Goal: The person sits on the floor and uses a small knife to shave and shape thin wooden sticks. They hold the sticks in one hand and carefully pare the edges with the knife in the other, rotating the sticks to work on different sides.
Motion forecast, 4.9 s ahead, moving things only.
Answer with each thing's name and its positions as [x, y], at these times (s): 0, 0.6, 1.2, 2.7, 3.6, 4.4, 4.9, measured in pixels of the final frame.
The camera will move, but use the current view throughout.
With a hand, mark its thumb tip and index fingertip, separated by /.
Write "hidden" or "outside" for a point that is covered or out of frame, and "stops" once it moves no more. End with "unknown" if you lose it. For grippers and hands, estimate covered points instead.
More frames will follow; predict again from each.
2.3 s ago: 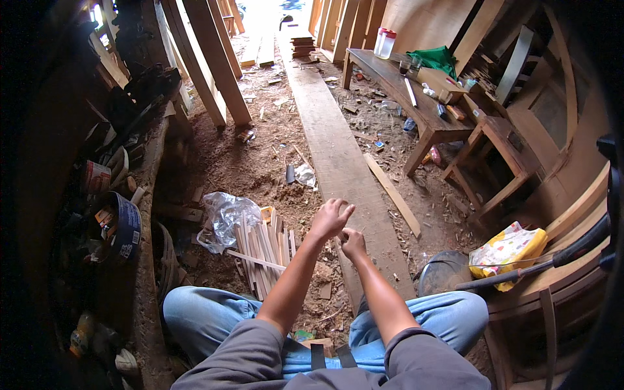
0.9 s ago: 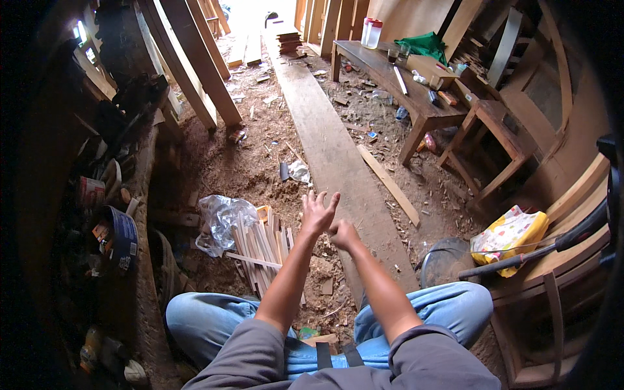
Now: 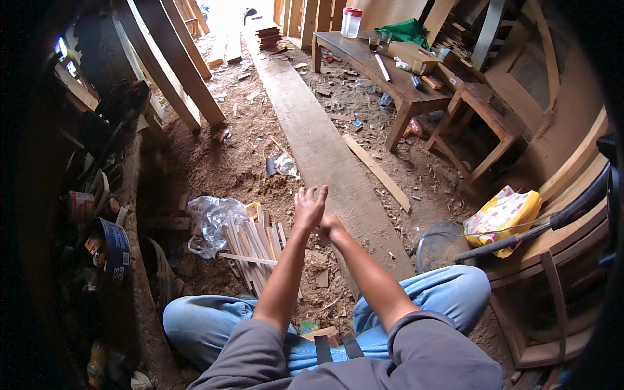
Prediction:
thin wooden stick: hidden hidden [328, 223] [314, 214] [319, 207] [319, 211] [319, 214]
left hand: [327, 189]/[314, 189] [315, 194]/[312, 188] [329, 191]/[315, 190] [299, 199]/[302, 184] [308, 182]/[304, 178] [315, 180]/[298, 175] [308, 180]/[290, 178]
right hand: [311, 220]/[311, 218] [326, 221]/[326, 220] [325, 228]/[329, 224] [316, 221]/[315, 221] [319, 197]/[313, 188] [323, 224]/[317, 218] [322, 224]/[318, 222]

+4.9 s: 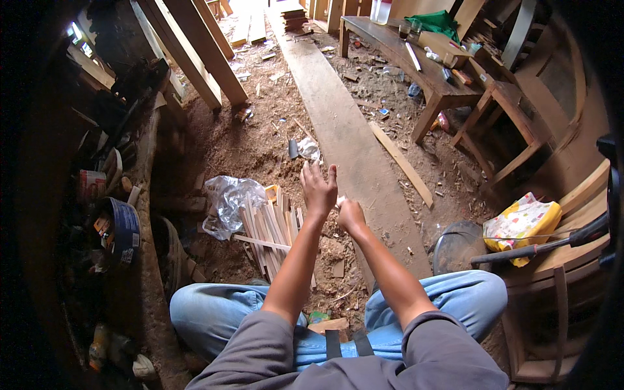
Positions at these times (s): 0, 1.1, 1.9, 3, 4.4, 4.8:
thin wooden stick: [340, 202] [336, 204] [334, 207] [346, 169] [375, 207] [364, 204]
small brown wooden shaving tool: hidden hidden [335, 195] hidden [383, 157] [369, 168]
left hand: [333, 166]/[314, 163] [336, 166]/[319, 162] [331, 165]/[317, 165] [345, 159]/[345, 157] [380, 165]/[391, 169] [367, 161]/[374, 175]
right hand: [343, 213]/[340, 210] [339, 213]/[332, 202] [343, 217]/[336, 204] [346, 183]/[356, 181] [397, 183]/[386, 168] [424, 189]/[417, 177]

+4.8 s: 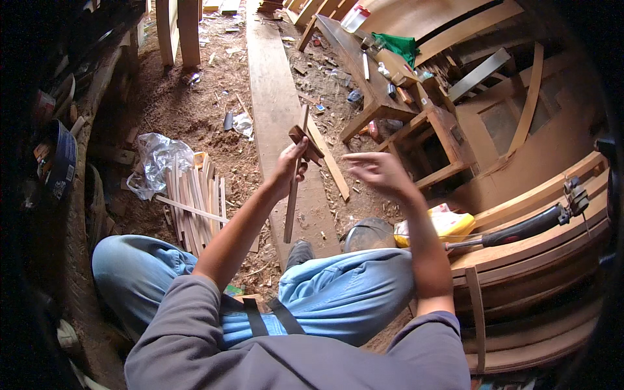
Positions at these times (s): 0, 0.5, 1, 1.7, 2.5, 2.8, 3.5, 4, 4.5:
thin wooden stick: [295, 175] [273, 172] [276, 176] [275, 178] [274, 176] [275, 171] [277, 167] [283, 167] [283, 169]
small brown wooden shaving tool: [306, 144] [279, 139] [284, 144] [283, 144] [281, 142] [283, 139] [295, 148] [312, 151] [322, 140]
left hand: [307, 137]/[308, 152] [278, 131]/[282, 145] [285, 136]/[286, 149] [284, 136]/[287, 150] [280, 133]/[282, 148] [283, 131]/[284, 144] [303, 152]/[300, 149] [304, 150]/[302, 154] [298, 150]/[302, 159]
right hand: [353, 170]/[347, 160] [359, 335]/[356, 336] [357, 335]/[354, 337] [356, 340]/[354, 342] [360, 343]/[357, 345] [456, 266]/[448, 268] [301, 149]/[303, 140] [312, 146]/[309, 145] [317, 143]/[321, 138]

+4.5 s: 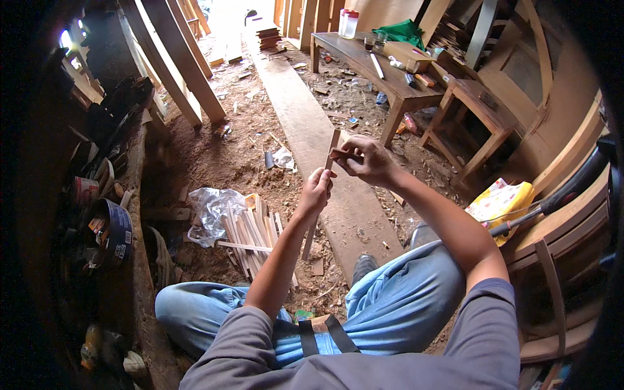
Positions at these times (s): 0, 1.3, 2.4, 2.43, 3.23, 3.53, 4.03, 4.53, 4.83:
thin wooden stick: [320, 193] [327, 197] [325, 196] [325, 196] [324, 196] [327, 204] [333, 203] stops
small brown wooden shaving tool: [344, 156] [339, 170] [343, 172] [344, 172] [343, 168] [343, 161] [343, 161] [346, 160] [354, 150]
left hand: [328, 171]/[335, 178] [334, 170]/[342, 179] [335, 179]/[336, 182] [335, 179]/[336, 183] [332, 178]/[336, 181] [343, 179]/[348, 183] stops
right hand: [341, 161]/[343, 154] [339, 175]/[339, 166] [352, 173]/[350, 167] [352, 173]/[351, 168] [348, 170]/[352, 167] [348, 160]/[353, 159] [347, 160]/[357, 158] [355, 151]/[360, 152] [358, 149]/[363, 148]

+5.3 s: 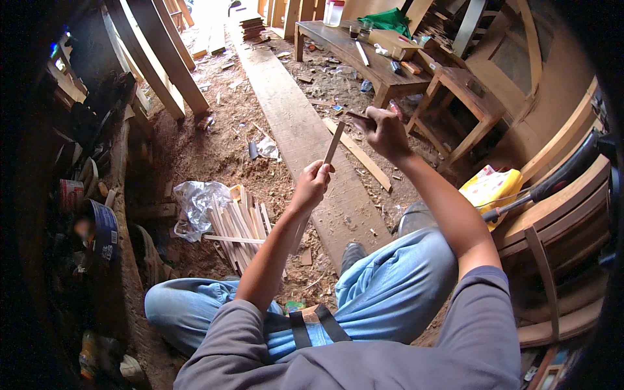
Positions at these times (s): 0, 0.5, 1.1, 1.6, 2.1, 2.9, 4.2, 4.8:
thin wooden stick: [317, 185] [314, 188] [316, 189] [316, 198] [317, 204] [319, 201] [328, 180] [340, 165]
small brown wooden shaving tool: [360, 121] [356, 126] [332, 148] [328, 153] [330, 156] [370, 125] [359, 119] [382, 111]
left hand: [329, 165]/[334, 173] [325, 169]/[327, 175] [328, 168]/[327, 174] [332, 169]/[336, 179] [334, 171]/[337, 182] [332, 172]/[334, 183] [327, 172]/[340, 183] [327, 172]/[334, 191]
right hand: [357, 120]/[369, 124] [350, 126]/[363, 129] [338, 145]/[342, 144] [336, 146]/[338, 146] [336, 151]/[340, 149] [369, 126]/[376, 127] [353, 123]/[357, 125] [379, 107]/[378, 111]

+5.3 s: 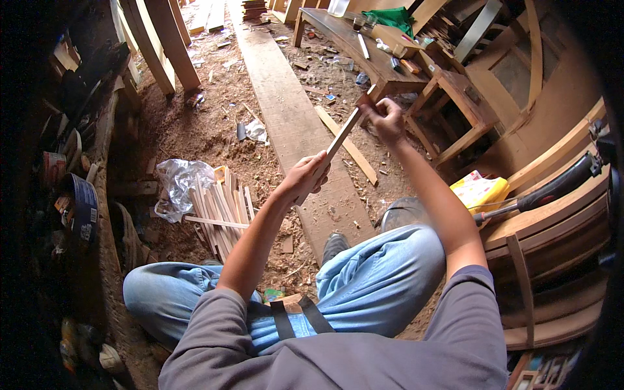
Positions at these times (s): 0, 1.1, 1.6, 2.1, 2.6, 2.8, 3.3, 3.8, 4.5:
thin wooden stick: [332, 149] [331, 152] [333, 156] [335, 150] [342, 157] [326, 151] [336, 163] [338, 169] [322, 163]
small brown wooden shaving tool: [369, 104] [341, 132] [358, 113] [396, 113] [398, 112] [397, 125] [390, 113] [390, 133] [394, 126]
left hand: [322, 151]/[324, 171] [330, 160]/[325, 179] [331, 162]/[326, 180] [332, 162]/[325, 177] [337, 168]/[329, 182] [327, 162]/[319, 175] [333, 173]/[322, 183] [335, 178]/[321, 185] [324, 173]/[306, 181]
right hand: [360, 108]/[370, 113] [339, 134]/[352, 134] [343, 122]/[360, 130] [389, 108]/[398, 118] [389, 117]/[398, 122] [393, 128]/[404, 132] [376, 114]/[388, 123] [380, 133]/[388, 137] [385, 129]/[398, 132]

